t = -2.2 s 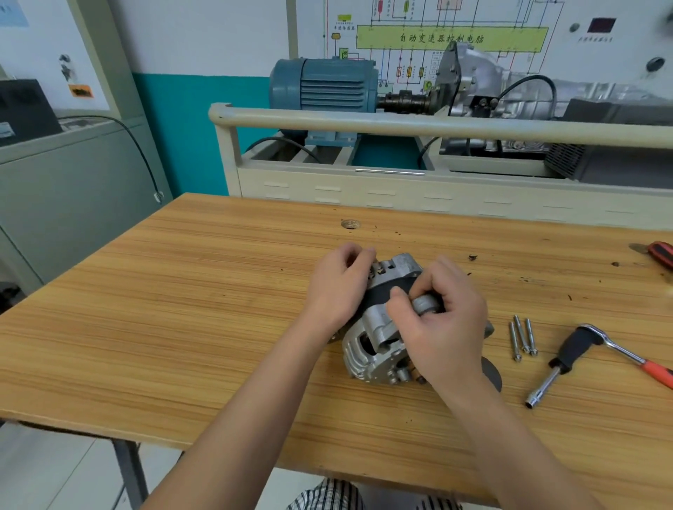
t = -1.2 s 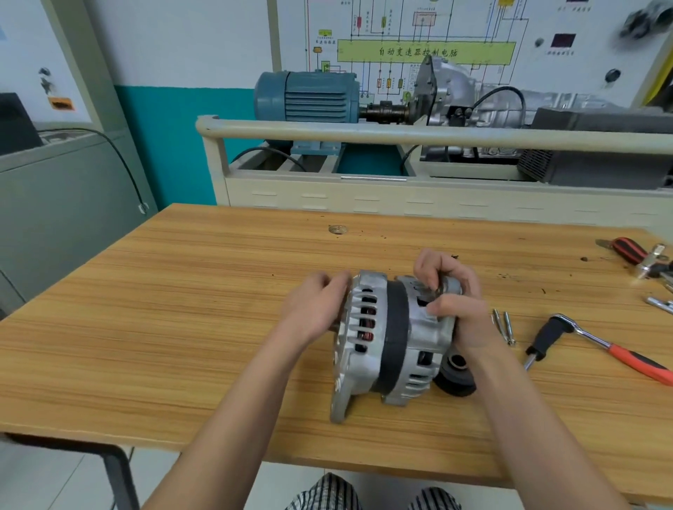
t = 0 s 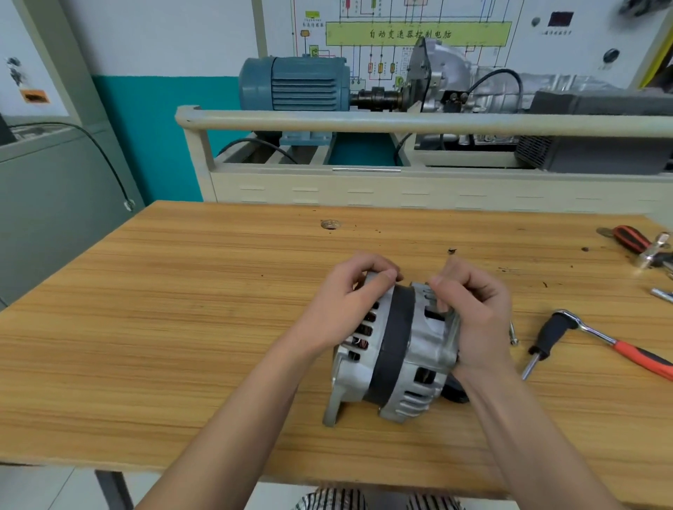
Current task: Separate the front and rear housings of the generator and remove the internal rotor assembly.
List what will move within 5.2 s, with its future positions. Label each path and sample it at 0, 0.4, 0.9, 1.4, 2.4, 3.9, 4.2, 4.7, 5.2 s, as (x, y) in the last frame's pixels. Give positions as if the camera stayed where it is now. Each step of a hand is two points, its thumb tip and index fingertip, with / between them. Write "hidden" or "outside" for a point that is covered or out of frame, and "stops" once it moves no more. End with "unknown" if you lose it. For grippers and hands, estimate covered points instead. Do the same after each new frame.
silver front housing with bearing: (361, 342) (365, 334) (362, 332) (360, 328) (377, 325) (391, 317) (390, 321) (379, 282) (387, 259)
silver rear housing with mounting lugs: (427, 358) (428, 359) (421, 359) (415, 359) (438, 369) (431, 380) (431, 382) (437, 428) (437, 428)
stator ring with copper windings: (391, 345) (394, 337) (388, 341) (386, 339) (408, 346) (411, 355) (410, 358) (411, 369) (411, 369)
claw-pole rotor with shaft: hidden hidden hidden hidden (381, 333) (396, 311) (396, 312) (402, 337) (408, 364)
left hand: (398, 273)/(405, 279) (395, 398)/(366, 274) (370, 384)/(370, 276) (367, 377)/(374, 276) (396, 387)/(356, 287) (371, 373)/(334, 299) (372, 368)/(348, 326) (356, 291)/(354, 279) (350, 243)/(351, 246)
right hand: (425, 280)/(449, 312) (425, 282)/(453, 310) (421, 296)/(453, 306) (420, 296)/(458, 310) (462, 312)/(485, 341) (415, 273)/(411, 254) (396, 274)/(403, 262) (416, 234)/(406, 225) (428, 239)/(423, 228)

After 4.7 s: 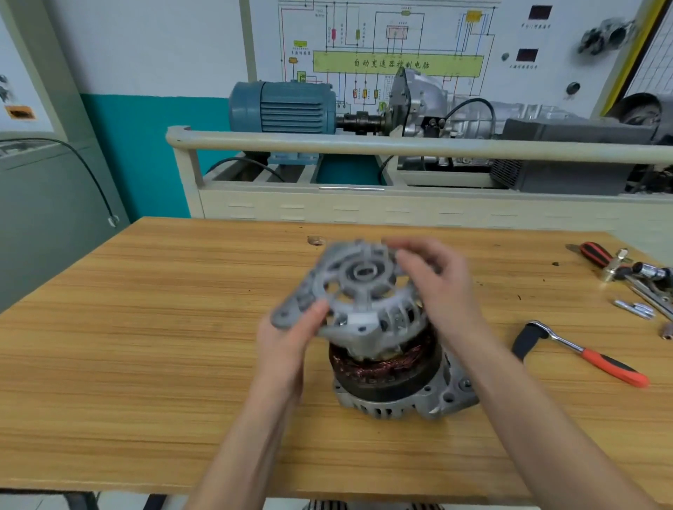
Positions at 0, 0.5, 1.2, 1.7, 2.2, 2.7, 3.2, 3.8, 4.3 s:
silver front housing with bearing: (360, 294) (368, 273) (354, 290) (299, 287) (301, 259) (305, 315) (310, 330) (285, 330) (285, 330)
silver rear housing with mounting lugs: (412, 400) (412, 400) (412, 400) (412, 400) (412, 400) (412, 400) (412, 400) (412, 400) (424, 434)
shiny metal fan plate: hidden (387, 369) (387, 369) (387, 369) (387, 369) (387, 369) (387, 369) (396, 368) (397, 354)
claw-pole rotor with shaft: (383, 347) (388, 373) (388, 373) (388, 373) (388, 373) (388, 373) (388, 373) (395, 377) (396, 364)
left hand: (338, 303)/(337, 292) (333, 258)/(335, 261) (300, 282)/(308, 286) (246, 302)/(283, 288) (265, 279)/(276, 284) (274, 308)/(260, 324) (272, 321)/(260, 356) (406, 366)/(396, 336) (405, 338)/(398, 318)
right hand: (394, 250)/(385, 242) (407, 255)/(402, 244) (394, 266)/(386, 260) (349, 307)/(340, 249) (326, 224)/(329, 234) (339, 304)/(347, 306) (350, 287)/(361, 298) (428, 317)/(406, 313) (449, 319)/(419, 319)

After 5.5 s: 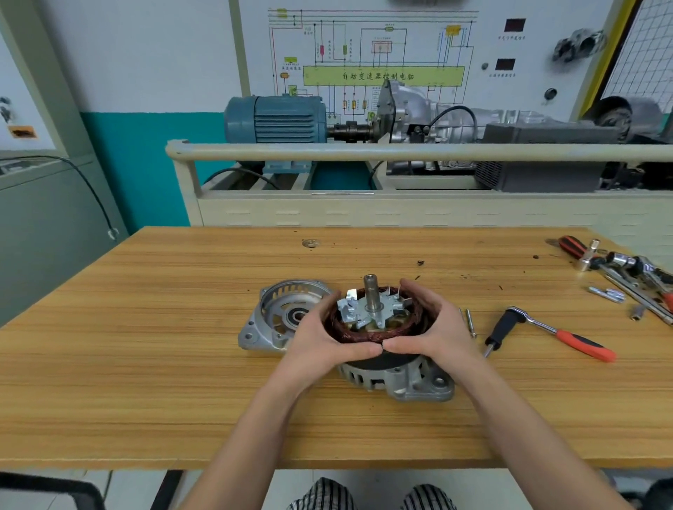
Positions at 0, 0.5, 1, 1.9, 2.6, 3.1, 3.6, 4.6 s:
silver rear housing with mounting lugs: (391, 379) (391, 380) (389, 370) (391, 373) (391, 364) (391, 366) (397, 374) (404, 374)
claw-pole rotor with shaft: (374, 318) (377, 318) (379, 309) (378, 312) (377, 304) (380, 308) stops
left hand: (385, 357)/(342, 292) (378, 349)/(342, 291) (377, 330)/(347, 285) (386, 340)/(348, 286) (384, 322)/(350, 289) (407, 379)/(340, 298) (413, 372)/(347, 303) (409, 377)/(348, 307)
right hand: (377, 361)/(394, 280) (379, 352)/(398, 284) (375, 328)/(399, 281) (385, 341)/(394, 294) (386, 321)/(392, 292) (388, 359)/(398, 284) (387, 363)/(390, 299) (338, 270)/(386, 274)

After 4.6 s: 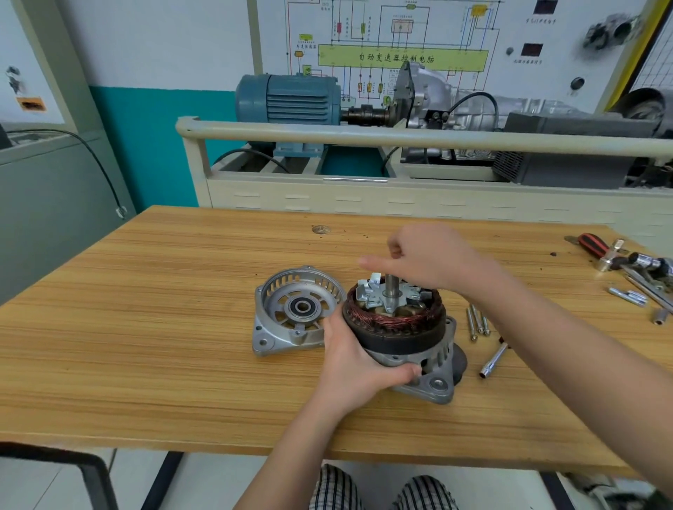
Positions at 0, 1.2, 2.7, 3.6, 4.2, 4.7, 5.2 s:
silver rear housing with mounting lugs: (415, 368) (414, 366) (424, 358) (408, 351) (402, 348) stops
stator ring with copper windings: (394, 319) (409, 319) (419, 315) (402, 309) stops
shiny metal fan plate: (392, 294) (410, 292) (419, 291) (397, 288) (401, 283) stops
claw-pole rotor with shaft: (392, 303) (415, 294) (425, 288) (400, 287) (405, 275) stops
left hand: (423, 373)/(361, 297) (376, 361)/(387, 295) (419, 334)/(388, 287) (395, 313)/(357, 278) (410, 312)/(368, 267) (409, 309)/(369, 271) (403, 301)/(370, 271)
right hand: (353, 258)/(403, 265) (403, 271)/(408, 271) (413, 277)/(405, 276) (390, 266)/(377, 255) (414, 322)/(420, 272) (413, 304)/(423, 277) (411, 297)/(421, 278)

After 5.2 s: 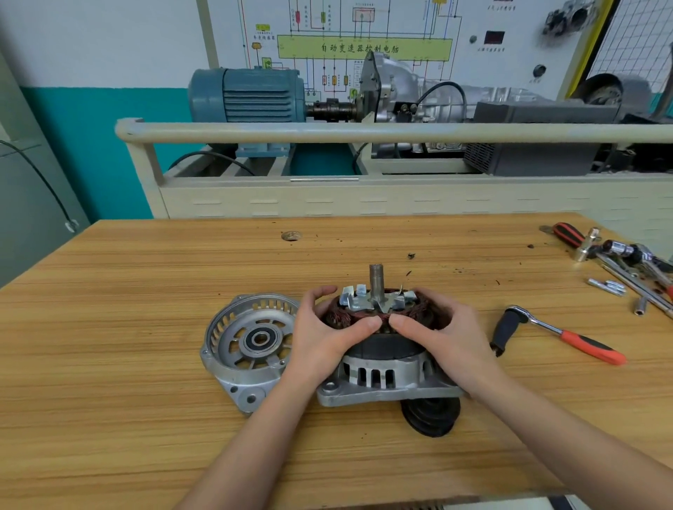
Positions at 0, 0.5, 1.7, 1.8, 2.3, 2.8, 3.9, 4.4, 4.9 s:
stator ring with copper windings: (381, 326) (380, 321) (384, 223) (393, 214) (378, 242) (365, 259) stops
claw-pole rotor with shaft: (377, 307) (377, 307) (377, 307) (377, 307) (377, 307) (377, 307) (381, 325) stops
left hand: (381, 324)/(343, 287) (380, 321)/(339, 285) (377, 202)/(331, 182) (391, 193)/(343, 174) (375, 246)/(348, 220) (358, 278)/(337, 243) (385, 353)/(347, 280) (389, 305)/(354, 265) (382, 306)/(352, 257)
right hand: (390, 319)/(400, 295) (398, 323)/(409, 271) (396, 197)/(417, 176) (407, 189)/(425, 174) (386, 246)/(402, 224) (372, 285)/(384, 245) (351, 264)/(365, 268) (359, 258)/(362, 265) (383, 320)/(380, 274)

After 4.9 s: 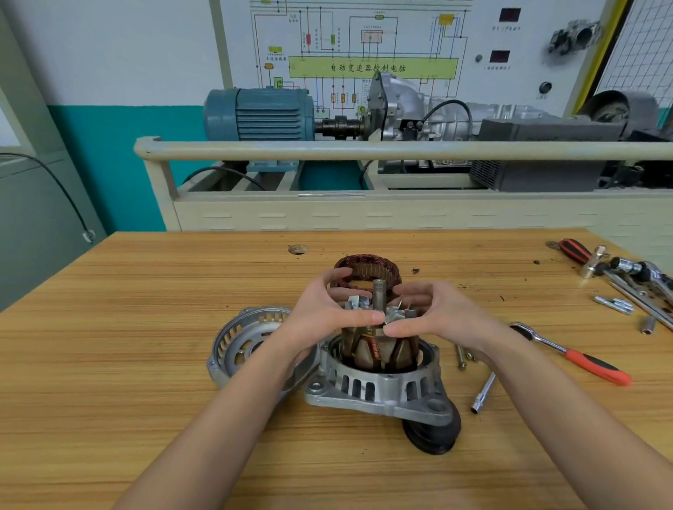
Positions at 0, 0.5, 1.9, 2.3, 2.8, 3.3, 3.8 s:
silver rear housing with mounting lugs: (381, 389) (381, 389) (381, 389) (381, 389) (383, 411) (368, 383) (378, 365)
shiny metal fan plate: (380, 312) (381, 277) (431, 278) (426, 310) (422, 310) hidden hidden
claw-pole rotor with shaft: (380, 345) (380, 345) (382, 336) (383, 337) (378, 347) (370, 324) (375, 315)
left hand: (383, 323)/(355, 273) (382, 283)/(355, 254) (398, 361)/(378, 298) (395, 357)/(376, 295) (399, 381)/(370, 296) (384, 361)/(363, 268) (402, 331)/(358, 268)
right hand: (383, 336)/(383, 290) (377, 288)/(386, 265) (426, 267)/(446, 274) (409, 322)/(436, 297) (401, 310)/(376, 318) (382, 298)/(368, 289) (391, 289)/(376, 300)

